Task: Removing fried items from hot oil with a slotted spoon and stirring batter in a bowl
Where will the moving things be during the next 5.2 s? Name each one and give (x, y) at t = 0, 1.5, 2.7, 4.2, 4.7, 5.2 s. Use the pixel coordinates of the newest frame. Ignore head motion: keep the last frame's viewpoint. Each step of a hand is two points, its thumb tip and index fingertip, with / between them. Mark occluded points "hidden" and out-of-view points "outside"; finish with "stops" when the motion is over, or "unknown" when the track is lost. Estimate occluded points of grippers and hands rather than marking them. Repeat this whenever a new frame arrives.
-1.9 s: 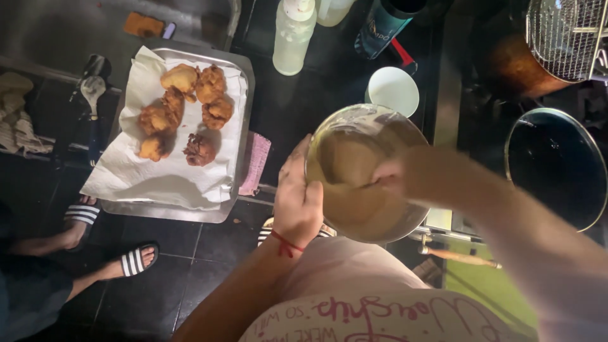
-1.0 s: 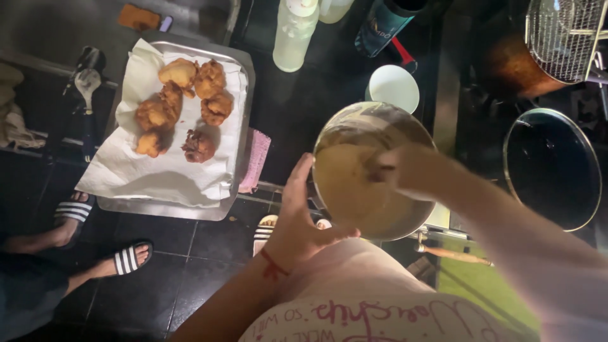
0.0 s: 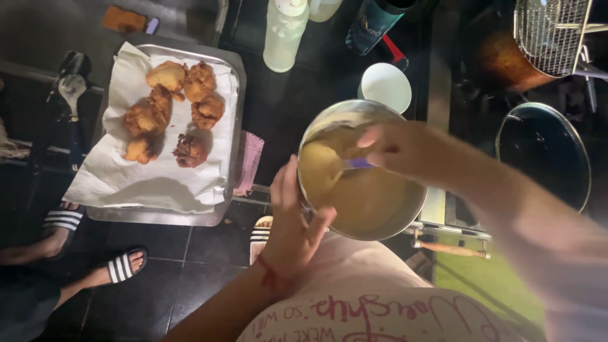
metal mixing bowl of batter: (363, 170) (371, 168) (383, 159) (388, 163) (432, 174) (460, 180)
purple-handled spoon: (353, 163) hidden hidden (442, 169) (423, 165) (419, 167)
left hand: (329, 206)/(294, 157) (335, 109)/(333, 104) (327, 131)/(332, 112) (339, 137)/(341, 114) (379, 155)/(415, 120) (416, 160)/(462, 127)
right hand: (370, 160)/(364, 150) (392, 154)/(373, 117) (402, 154)/(393, 149) (480, 197)/(472, 174) (444, 187)/(439, 174) (432, 191)/(429, 184)

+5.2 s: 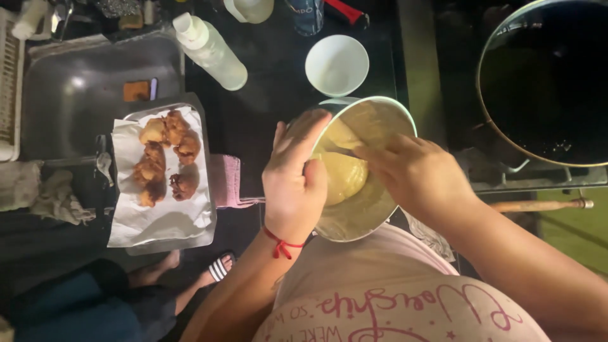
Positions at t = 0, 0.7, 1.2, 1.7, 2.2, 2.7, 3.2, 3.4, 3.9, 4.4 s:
metal mixing bowl of batter: (357, 169) (357, 159) (356, 160) (356, 164) (353, 161) (351, 162) (350, 164) (345, 162) (333, 159) (330, 154)
purple-handled spoon: (353, 152) (355, 205) (372, 181) (354, 204) (360, 207) (359, 215) (343, 206) (341, 206) (353, 196) (357, 208)
left hand: (308, 159)/(330, 114) (310, 147)/(330, 103) (306, 149)/(325, 106) (311, 151)/(330, 111) (307, 147)/(322, 105) (305, 145)/(322, 100) (301, 144)/(316, 102) (290, 142)/(305, 99) (267, 141)/(276, 101) (264, 137)/(273, 99)
right hand: (374, 174)/(370, 167) (384, 212)/(363, 203) (399, 192)/(388, 185) (384, 210)/(365, 201) (388, 215)/(377, 209) (376, 238)/(382, 216) (360, 224)/(368, 216) (359, 223)/(363, 212) (379, 220)/(373, 212) (380, 222)/(374, 206)

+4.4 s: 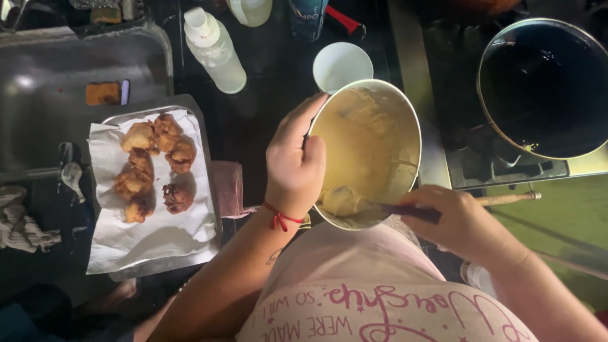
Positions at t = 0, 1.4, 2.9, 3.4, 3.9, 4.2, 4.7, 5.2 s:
metal mixing bowl of batter: (361, 155) (365, 155) (328, 151) stops
purple-handled spoon: (382, 208) (375, 216) hidden hidden (345, 179) (327, 173) (307, 162) (290, 152)
black-handled spoon: (82, 199) (82, 199) (60, 214) (62, 203) (117, 184) (350, 178) (375, 164) (454, 136)
left hand: (308, 137)/(324, 97) (305, 144)/(314, 107) (73, 223)/(72, 222) (83, 219)/(88, 220) (126, 215)/(121, 194) (325, 205)/(323, 196) (352, 193)/(363, 159) (270, 141)/(254, 115)
right hand: (408, 219)/(399, 204) (405, 224)/(391, 218) unknown

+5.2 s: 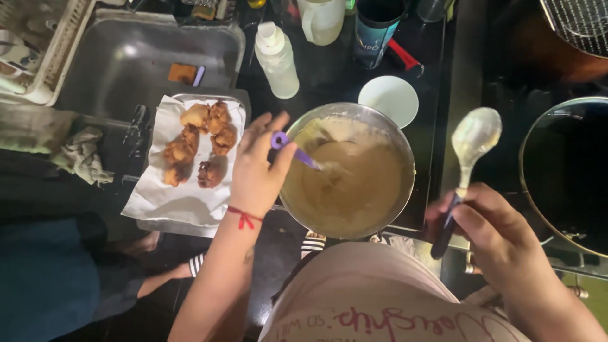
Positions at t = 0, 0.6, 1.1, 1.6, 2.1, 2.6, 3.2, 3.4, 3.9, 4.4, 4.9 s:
metal mixing bowl of batter: (346, 171) (376, 188) (396, 200) (407, 201) (407, 197) (403, 196) (388, 185) (382, 187) (367, 182) (374, 189) (377, 187)
purple-handled spoon: (306, 159) (332, 158) (387, 165) (418, 165) (414, 158) (407, 154) (356, 140) (346, 142) (317, 138) (345, 149) (352, 145)
black-handled spoon: (463, 187) (433, 216) (396, 209) (415, 233) (404, 238) (398, 250) (409, 242) (422, 236) (423, 222) (385, 195) (397, 188)
left hand: (291, 144)/(284, 118) (326, 144)/(330, 130) (382, 163)/(398, 145) (411, 165)/(426, 144) (408, 156)/(422, 139) (406, 151)/(415, 137) (366, 140)/(368, 123) (355, 140)/(359, 124) (322, 137)/(326, 123) (349, 144)/(353, 128) (355, 140)/(358, 123)
right hand: (458, 208)/(440, 210) (455, 233)/(444, 214) (422, 230)/(397, 209) (432, 241)/(413, 232) (415, 248)/(400, 238) (409, 255)/(395, 249) (414, 263)/(411, 247) (426, 255)/(426, 238) (444, 244)/(438, 227) (404, 212)/(397, 210) (417, 209)/(412, 209)

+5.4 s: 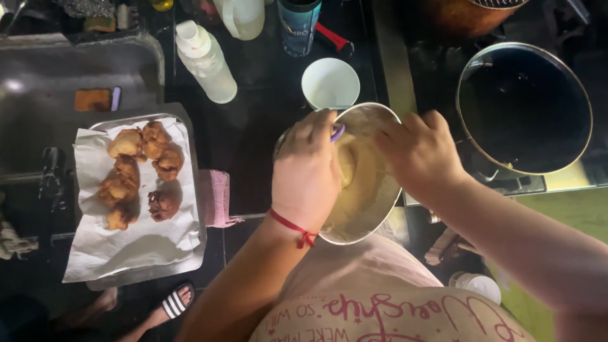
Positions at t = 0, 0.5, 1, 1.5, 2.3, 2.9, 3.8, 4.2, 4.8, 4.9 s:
metal mixing bowl of batter: (351, 174) (354, 172) (357, 170) (359, 172) (360, 165) (358, 163) (354, 173) (354, 175) (359, 175) (360, 175)
purple-handled spoon: (337, 135) (337, 131) (341, 129) (345, 132) (339, 126) (325, 126) (306, 141) (302, 143) (316, 144) (316, 143)
black-handled spoon: (371, 139) (390, 172) (373, 175) (356, 208) (376, 223) (374, 230) (421, 187) (421, 183) (388, 200) (396, 188)
left hand: (333, 134)/(331, 111) (330, 133)/(331, 108) (332, 133)/(336, 107) (333, 140)/(342, 113) (328, 134)/(335, 108) (318, 130)/(324, 109) (306, 140)/(306, 122) (303, 142)/(304, 124) (320, 136)/(317, 125) (320, 136)/(317, 122)
right hand: (390, 142)/(385, 149) (407, 171)/(402, 173) (391, 187)/(387, 190) (388, 207)/(365, 207) (391, 228)/(377, 222) (390, 237)/(375, 228) (455, 197)/(432, 184) (453, 194)/(430, 181) (407, 204)/(400, 202) (409, 194)/(405, 193)

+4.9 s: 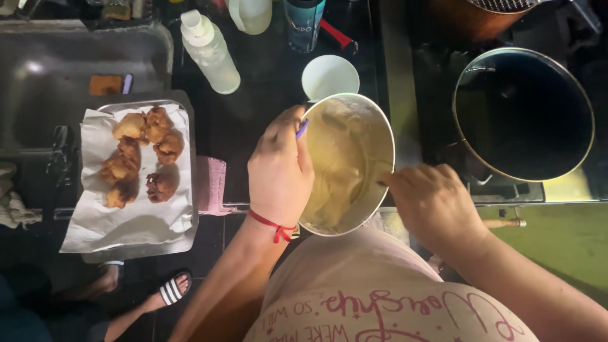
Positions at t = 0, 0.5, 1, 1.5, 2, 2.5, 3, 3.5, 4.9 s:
metal mixing bowl of batter: (341, 164) (342, 162) (341, 158) (339, 155) (338, 159) (339, 161) (344, 161) (352, 159) (344, 152)
purple-handled spoon: (300, 131) (309, 128) (309, 123) (306, 119) (307, 122) (305, 125) (304, 123) (309, 118) (305, 126)
black-handled spoon: (381, 182) (358, 182) (354, 196) (367, 210) (364, 214) (360, 220) (391, 194) (400, 190) (524, 132)
left hand: (303, 124)/(302, 111) (311, 123)/(310, 107) (301, 128)/(309, 103) (299, 125)/(305, 101) (306, 120)/(306, 103) (305, 122)/(305, 105) (307, 119)/(307, 103) (312, 116)/(312, 99) (298, 116)/(299, 101)
right hand: (394, 189)/(390, 188) (381, 191)/(370, 193) (392, 199)/(365, 195) (389, 213)/(369, 205) (380, 225)/(365, 213) (378, 228)/(361, 217) (408, 205)/(390, 186) (419, 197)/(401, 182) (563, 156)/(530, 133)

